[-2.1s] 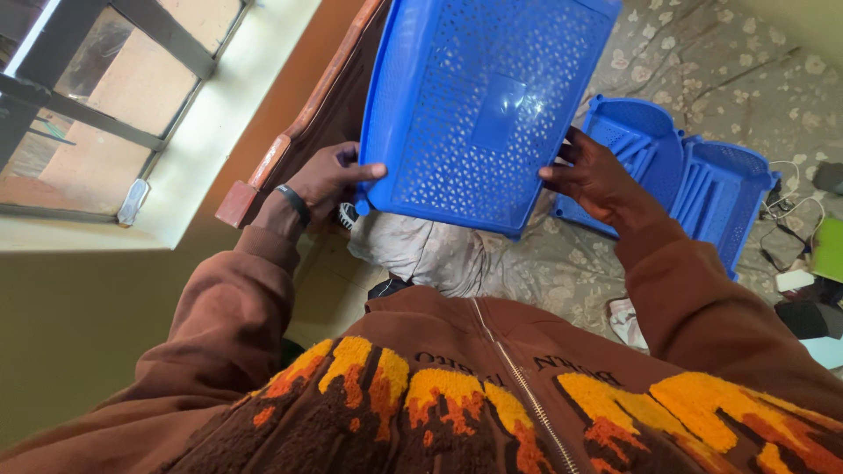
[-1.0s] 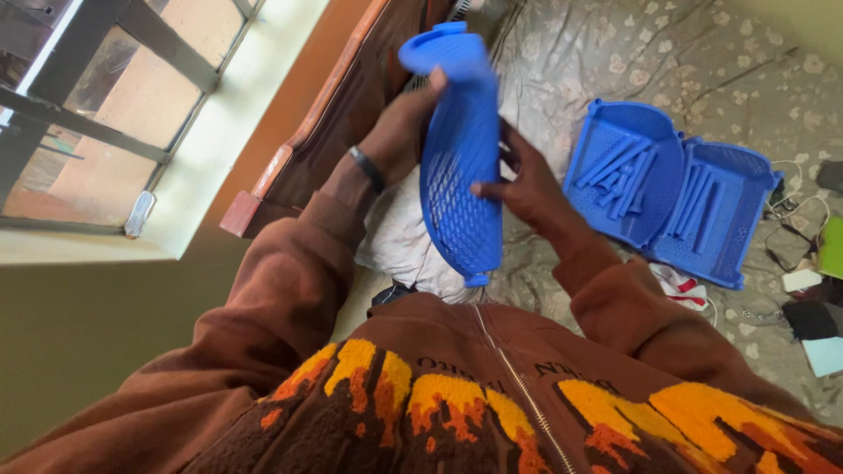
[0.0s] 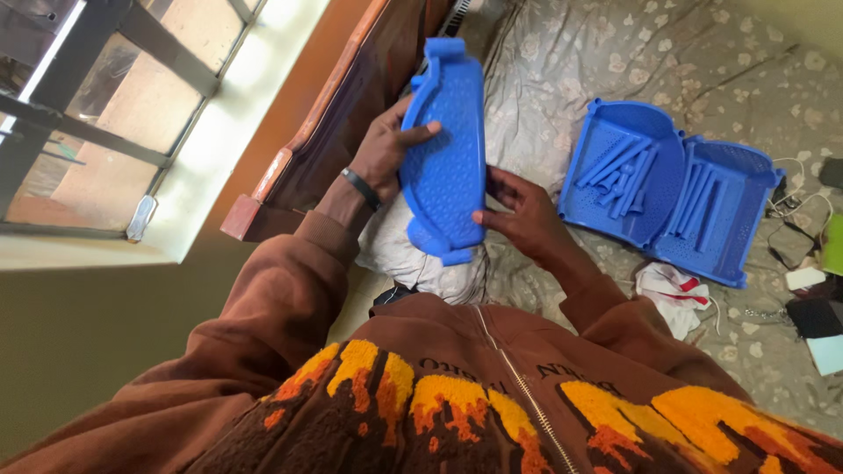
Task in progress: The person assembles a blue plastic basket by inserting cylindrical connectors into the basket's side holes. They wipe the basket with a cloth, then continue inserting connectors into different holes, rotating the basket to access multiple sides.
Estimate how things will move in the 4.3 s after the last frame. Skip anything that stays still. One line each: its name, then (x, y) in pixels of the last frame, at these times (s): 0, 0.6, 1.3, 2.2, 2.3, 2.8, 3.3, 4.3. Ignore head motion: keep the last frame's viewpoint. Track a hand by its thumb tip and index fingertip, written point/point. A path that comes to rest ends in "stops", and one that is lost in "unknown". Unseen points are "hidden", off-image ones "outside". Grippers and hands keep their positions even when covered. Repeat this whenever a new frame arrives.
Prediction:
blue perforated plastic basket: (444, 151) (450, 138) (482, 142) (483, 161) (486, 160) (487, 176) (470, 179) (480, 170)
left hand: (439, 128)/(443, 97) (444, 105)/(462, 122) (426, 180)/(439, 168) (432, 222)/(422, 193) (438, 211)/(430, 190) (486, 216)/(486, 216) (493, 219)/(497, 201) (511, 223)/(522, 205)
right hand: (473, 215)/(481, 168) (461, 240)/(471, 175) (520, 184)/(586, 142) (516, 223)/(569, 185) (503, 218)/(575, 179) (468, 232)/(495, 188) (466, 235)/(492, 193) (496, 233)/(554, 180)

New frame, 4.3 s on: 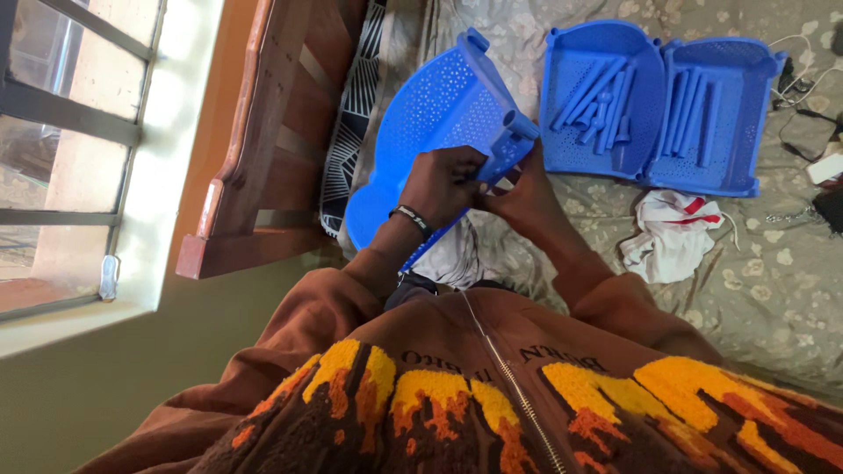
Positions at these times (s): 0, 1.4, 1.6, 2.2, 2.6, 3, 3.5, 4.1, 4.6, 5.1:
blue perforated plastic basket: (437, 138) (518, 113) (509, 115) (529, 105) (526, 112) (525, 122) (513, 127) (471, 133) (409, 84) (396, 93)
short blue connector with rounded knob: hidden hidden hidden (608, 126) (608, 126) (619, 123) (584, 154) (586, 116) (516, 82) (378, 94)
left hand: (482, 185)/(488, 163) (516, 161)/(526, 128) (525, 139)/(520, 133) (515, 134)/(516, 123) (512, 136)/(514, 128) (506, 140)/(507, 133) (489, 133)/(493, 139) (444, 132)/(447, 119) (350, 82)/(368, 63) (305, 42)/(325, 33)
right hand: (471, 199)/(517, 129) (550, 171)/(574, 126) (522, 195)/(556, 134) (607, 157)/(607, 153) (593, 144)/(601, 139) (598, 138)/(619, 125) (577, 165)/(587, 146) (574, 135)/(576, 133) (521, 99)/(537, 68) (448, 108)/(460, 63)

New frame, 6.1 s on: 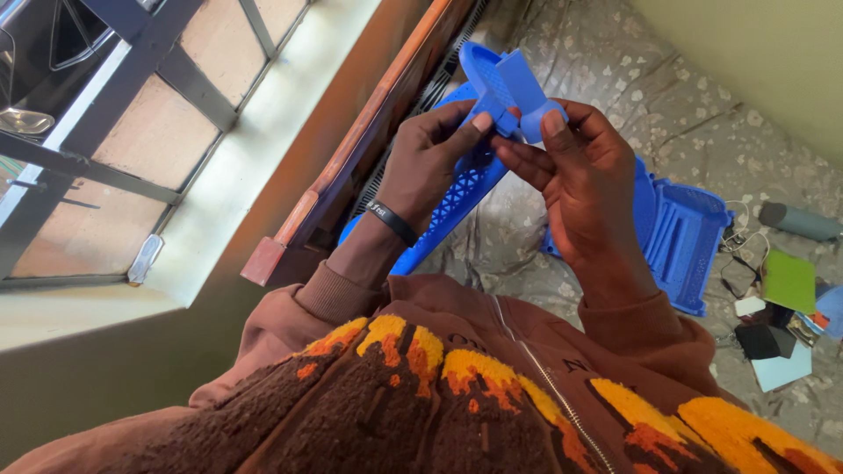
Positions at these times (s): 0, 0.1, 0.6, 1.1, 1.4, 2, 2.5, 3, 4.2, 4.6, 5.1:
blue perforated plastic basket: (450, 165) (465, 161) (468, 138) (475, 133) (474, 131) (476, 137) (481, 133) (477, 131) (478, 140) stops
short blue connector with rounded knob: (529, 95) (534, 86) (569, 85) (541, 83) (538, 84) (517, 87) (504, 87) (498, 84) (504, 91) stops
left hand: (485, 115)/(504, 110) (481, 111)/(500, 109) (455, 84)/(469, 84) (452, 80)/(460, 85) (456, 75)/(468, 79) (450, 76)/(462, 91) (452, 74)/(464, 94) (453, 74)/(463, 94) (456, 80)/(466, 97) stops
right hand: (557, 116)/(540, 109) (565, 111)/(548, 101) (571, 129)/(613, 77) (553, 128)/(600, 74) (551, 131)/(597, 78) (548, 122)/(578, 67) (546, 105)/(552, 111) (531, 129)/(565, 78) (528, 124)/(564, 96) (526, 130)/(569, 87) (517, 137)/(560, 74)

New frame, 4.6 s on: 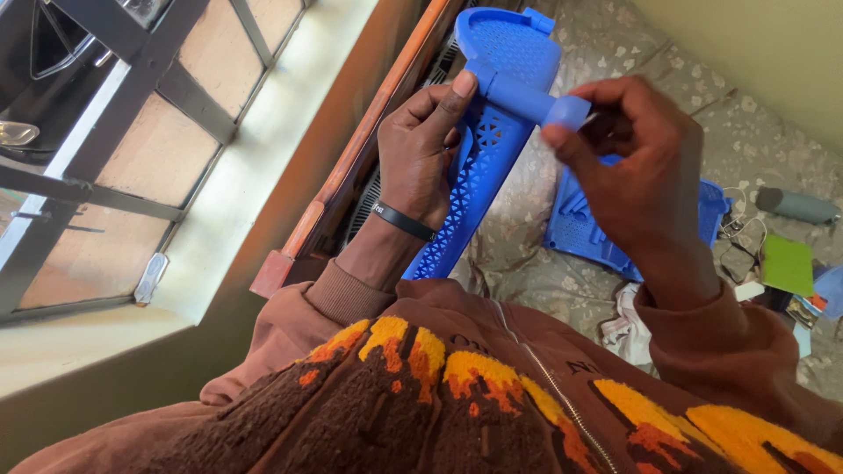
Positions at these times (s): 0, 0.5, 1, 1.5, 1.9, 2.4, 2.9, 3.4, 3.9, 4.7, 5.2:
right hand: (541, 137)/(580, 92) (528, 143)/(571, 79) (535, 144)/(575, 82) (537, 135)/(567, 84) (528, 152)/(569, 75) (543, 128)/(582, 77) (546, 129)/(608, 61) (553, 122)/(595, 57) (534, 143)/(567, 104) (532, 131)/(588, 61) (525, 134)/(566, 87)

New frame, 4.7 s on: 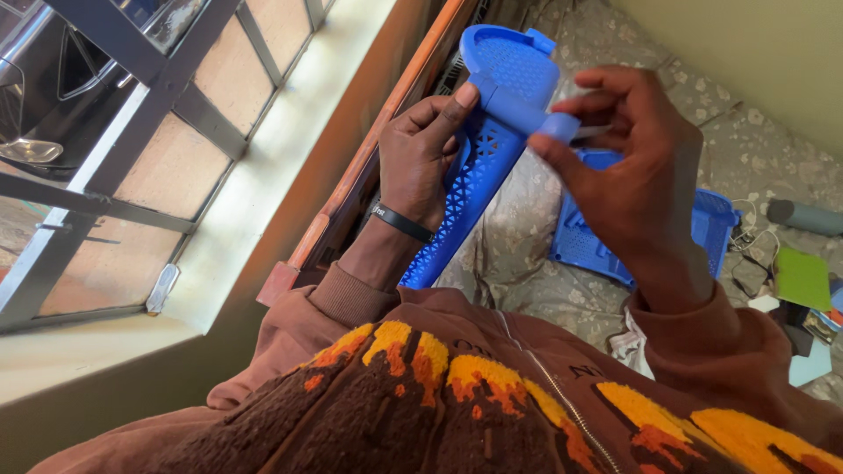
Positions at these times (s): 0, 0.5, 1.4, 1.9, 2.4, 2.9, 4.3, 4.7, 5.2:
blue perforated plastic basket: (485, 153) (478, 152) (493, 154) (488, 172) (485, 150) (479, 161) (472, 168) (486, 165) (486, 159)
short blue connector with rounded knob: (532, 117) (528, 119) (506, 157) (512, 153) (516, 149) (501, 136) (508, 135) (530, 137) (520, 147)
left hand: (466, 93)/(471, 114) (464, 96)/(470, 114) (449, 118)/(458, 118) (483, 92)/(498, 109) (459, 91)/(479, 104) (446, 85)/(465, 99) (453, 69)/(472, 92) (458, 67)/(489, 85) (454, 77)/(478, 90)
right hand: (532, 140)/(585, 72) (526, 143)/(565, 97) (518, 145)/(526, 153) (465, 225)/(468, 128) (547, 47)/(550, 32) (510, 176)/(525, 120) (509, 174)/(547, 123) (526, 159)/(556, 133) (500, 189)/(544, 111)

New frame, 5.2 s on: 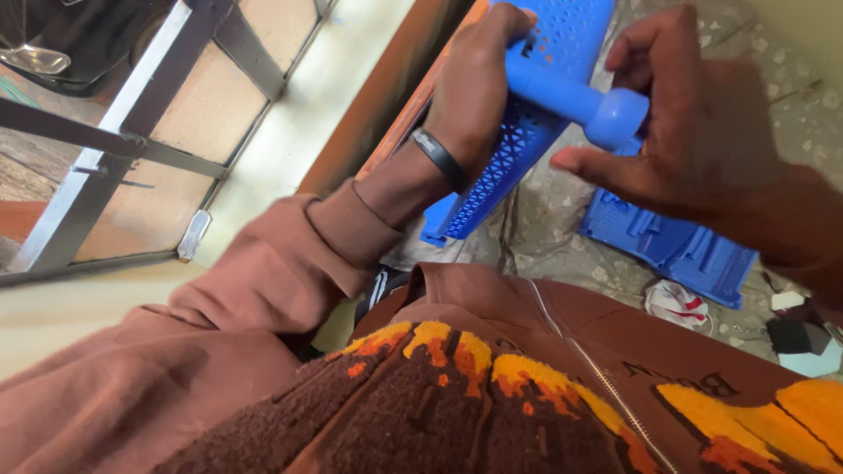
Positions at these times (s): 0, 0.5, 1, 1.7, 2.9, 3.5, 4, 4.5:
blue perforated plastic basket: (533, 118) (535, 127) (558, 107) (540, 117) (526, 162) (512, 184) (526, 162) (515, 163)
short blue connector with rounded knob: (589, 105) (588, 111) (605, 132) (610, 103) (567, 280) (512, 284) (520, 245) (522, 239)
left hand: (508, 16)/(531, 34) (527, 12)/(538, 57) (550, 57)/(554, 40) (529, 9)/(548, 38) (530, 113)/(527, 108) (533, 103)/(525, 115) (539, 117)/(535, 115) (519, 125)/(517, 125)
right hand: (559, 155)/(623, 62) (575, 135)/(634, 102) (594, 144)/(614, 159) (589, 156)/(642, 93) (548, 209)/(558, 167) (573, 202)/(574, 193) (572, 215)/(589, 202) (565, 207)/(589, 197)

